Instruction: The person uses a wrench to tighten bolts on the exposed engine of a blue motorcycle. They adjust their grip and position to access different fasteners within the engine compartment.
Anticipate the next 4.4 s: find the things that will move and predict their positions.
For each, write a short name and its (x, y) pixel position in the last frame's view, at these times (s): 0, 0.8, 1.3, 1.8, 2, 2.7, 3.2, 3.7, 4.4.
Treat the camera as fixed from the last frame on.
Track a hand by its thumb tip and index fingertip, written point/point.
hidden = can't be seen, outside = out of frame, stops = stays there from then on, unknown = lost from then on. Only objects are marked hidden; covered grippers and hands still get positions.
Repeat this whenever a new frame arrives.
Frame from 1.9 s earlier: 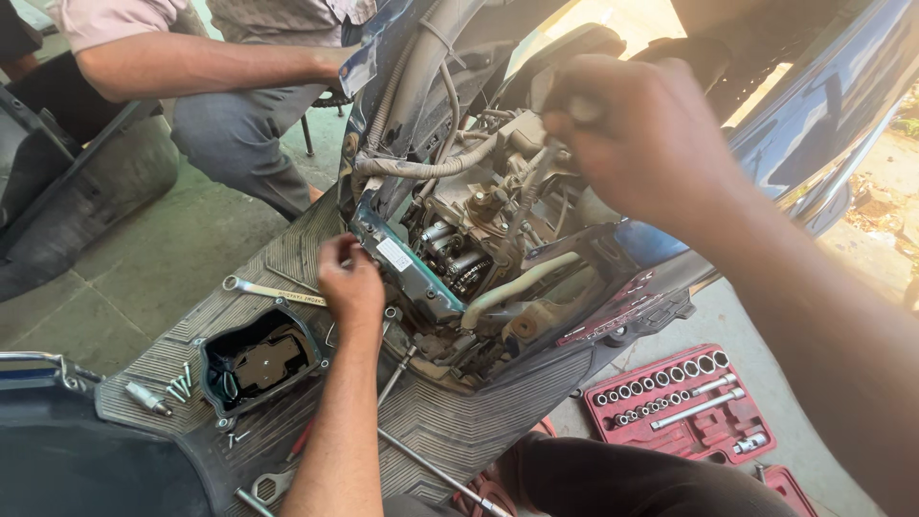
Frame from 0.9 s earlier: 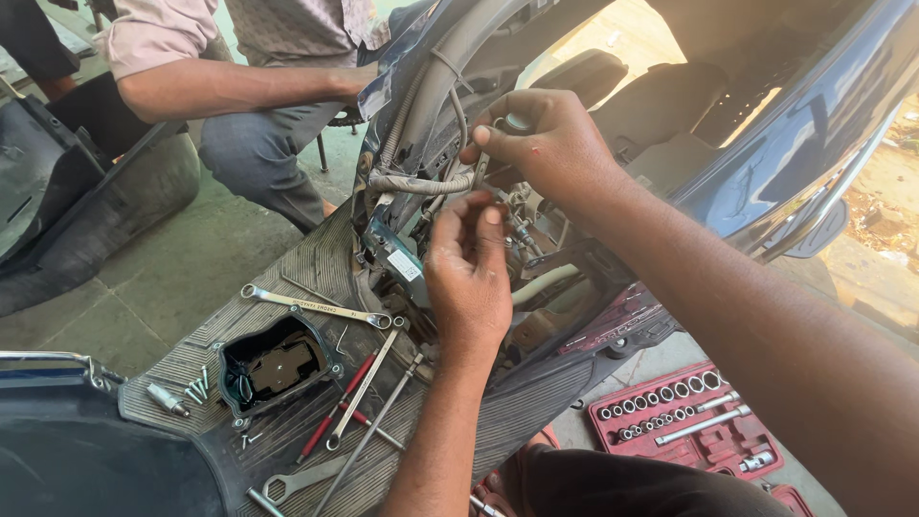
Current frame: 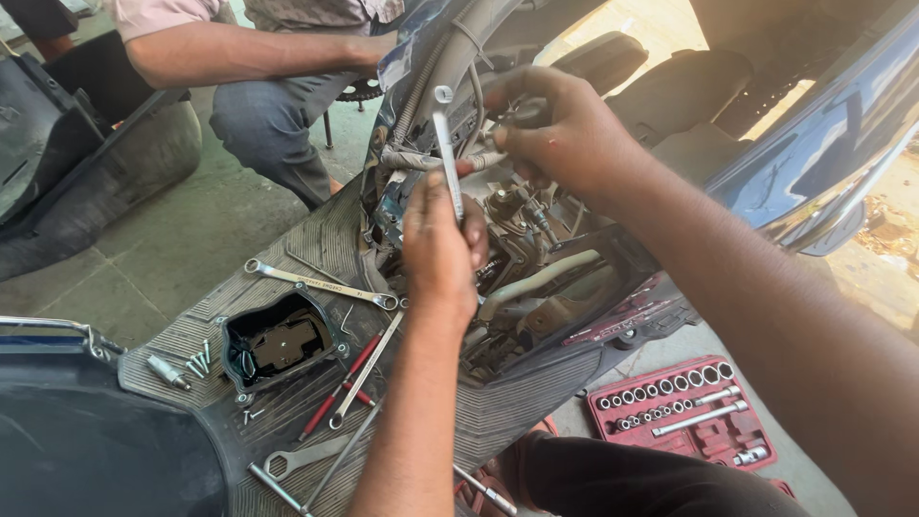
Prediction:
steel ring wrench: (449, 165) (474, 175) (523, 213) (520, 233) (515, 226) (517, 234) (517, 245) (510, 212) (470, 185)
small metal adjusting tool: hidden hidden (448, 191) (453, 229) (457, 230) stops
left hand: (447, 182)/(472, 172) (450, 179)/(444, 187) (459, 196)/(447, 186) (462, 240)/(457, 220) (462, 240)/(458, 223) (464, 245)/(462, 228) stops
right hand: (501, 144)/(485, 115) (505, 166)/(459, 105) (542, 210)/(539, 196) (547, 221)/(544, 218) (551, 218)/(543, 220) (555, 231)/(559, 229) (555, 250)/(558, 244) (552, 194)/(561, 195) (464, 168)/(476, 139)

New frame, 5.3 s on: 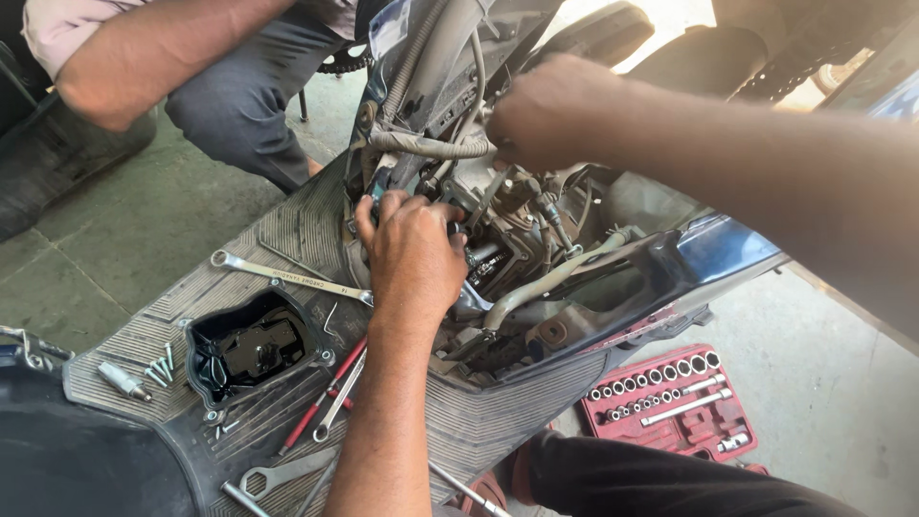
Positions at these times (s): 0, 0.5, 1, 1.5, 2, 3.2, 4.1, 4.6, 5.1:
steel ring wrench: (494, 187) (477, 184) (469, 186) (470, 192) (470, 197) (476, 196) (460, 188) (461, 188) (462, 201)
right hand: (503, 164)/(521, 151) (476, 170)/(499, 153) (472, 185)/(473, 152) (479, 189)/(483, 156) (482, 193)/(494, 156) (489, 186)/(500, 160) (466, 184)/(462, 144) (467, 186)/(479, 148) (467, 191)/(484, 157)

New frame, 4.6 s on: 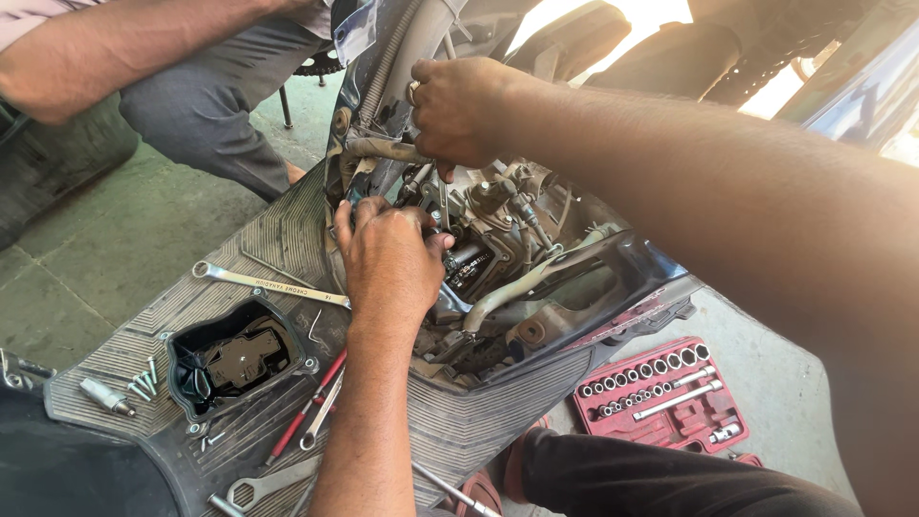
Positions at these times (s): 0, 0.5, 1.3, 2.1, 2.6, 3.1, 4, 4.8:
steel ring wrench: (442, 190) (443, 202) (446, 204) (625, 403) outside (588, 514) stops
left hand: (450, 239)/(430, 235) (449, 241)/(426, 238) (451, 243)/(431, 234) (457, 236)/(449, 220) (452, 239)/(451, 230) (445, 237)/(451, 222) stops
right hand: (448, 187)/(459, 148) (448, 192)/(465, 157) (450, 198)/(462, 162) (694, 395)/(706, 370) outside/(633, 504) (601, 514)/(621, 488) (599, 513)/(620, 490) (598, 508)/(618, 483)

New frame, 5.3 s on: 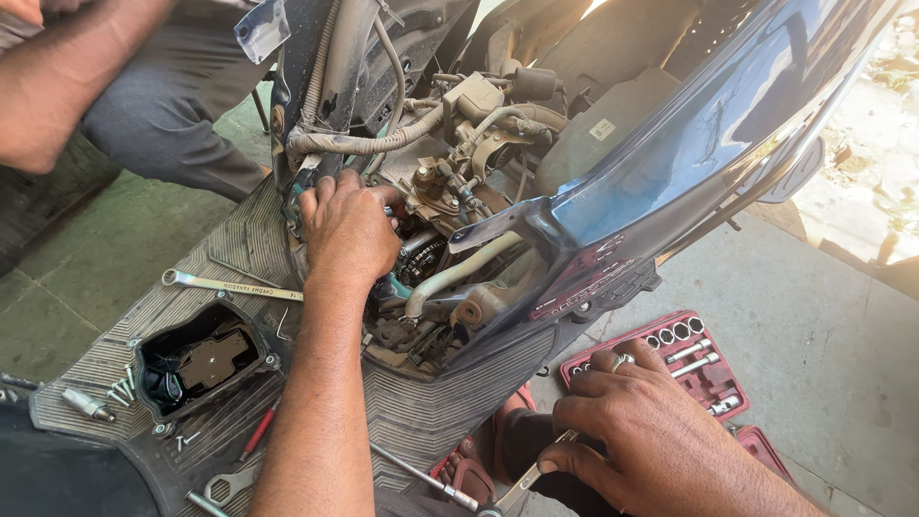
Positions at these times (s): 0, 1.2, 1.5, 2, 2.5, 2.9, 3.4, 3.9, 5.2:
left hand: (393, 224)/(399, 206) (398, 229)/(389, 226) (397, 230)/(388, 225) (396, 228)/(388, 224) (402, 230)/(388, 224) (402, 232)/(390, 223) (401, 231)/(388, 223) (395, 229)/(394, 213) (388, 228)/(395, 206)

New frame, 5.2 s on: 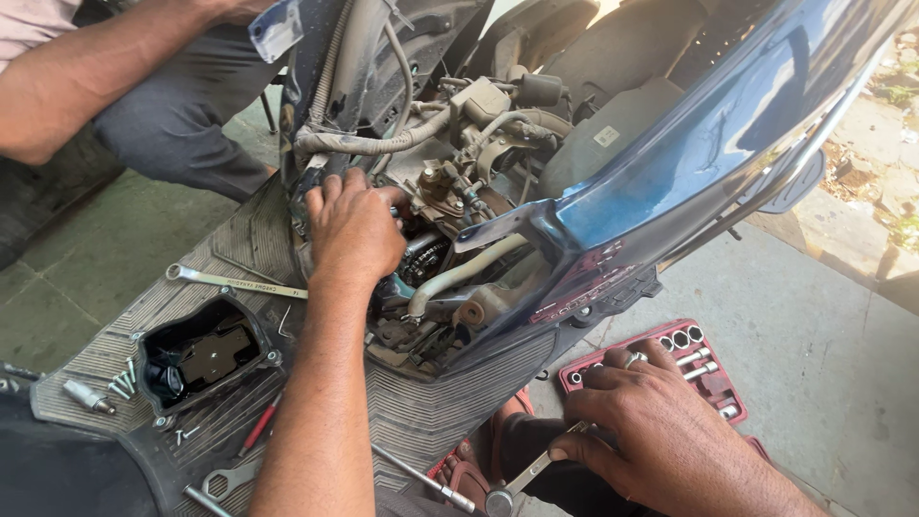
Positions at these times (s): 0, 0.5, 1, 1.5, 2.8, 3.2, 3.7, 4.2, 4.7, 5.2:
steel ring wrench: (544, 460) (541, 442) (463, 408) (383, 364) (382, 325) (382, 326) (382, 338) (382, 331) (373, 341) (360, 329)
beige rubber hose: (465, 269) (465, 269) (465, 269) (465, 269) (465, 269) (465, 269) (465, 269) (465, 269) (469, 247) (478, 243)
left hand: (394, 227)/(402, 206) (376, 207)/(382, 191) (372, 303)/(376, 306) (379, 305)/(391, 309) (372, 284)/(380, 305) (378, 282)/(390, 286) (379, 279)/(392, 285) (376, 283)/(390, 283) stops
right hand: (557, 453)/(584, 436) (564, 427)/(581, 414) (502, 412)/(526, 405) (418, 399)/(410, 371) (409, 381)/(403, 333) (405, 381)/(405, 337) (396, 386)/(402, 342) (408, 377)/(402, 346) (407, 369)/(380, 327) (384, 353)/(381, 303)

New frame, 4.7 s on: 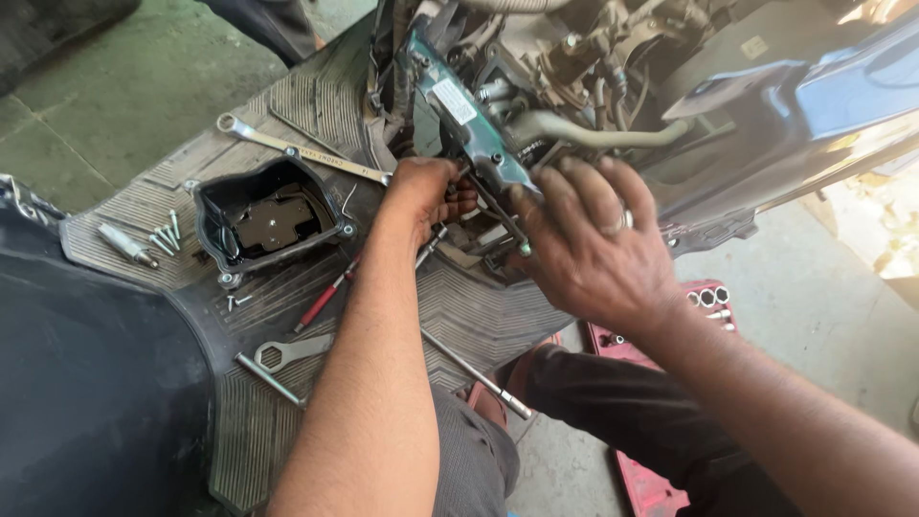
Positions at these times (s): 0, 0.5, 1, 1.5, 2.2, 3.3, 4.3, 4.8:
steel ring wrench: (500, 214) (482, 202) (476, 199) (486, 228) (482, 196) (574, 337) stops
right hand: (527, 250)/(518, 196) (501, 232)/(516, 174) (502, 243)/(513, 241) (514, 303)/(507, 278) (504, 245)/(506, 220) (639, 362)/(628, 329) (630, 355)/(616, 322) (625, 353)/(609, 322)

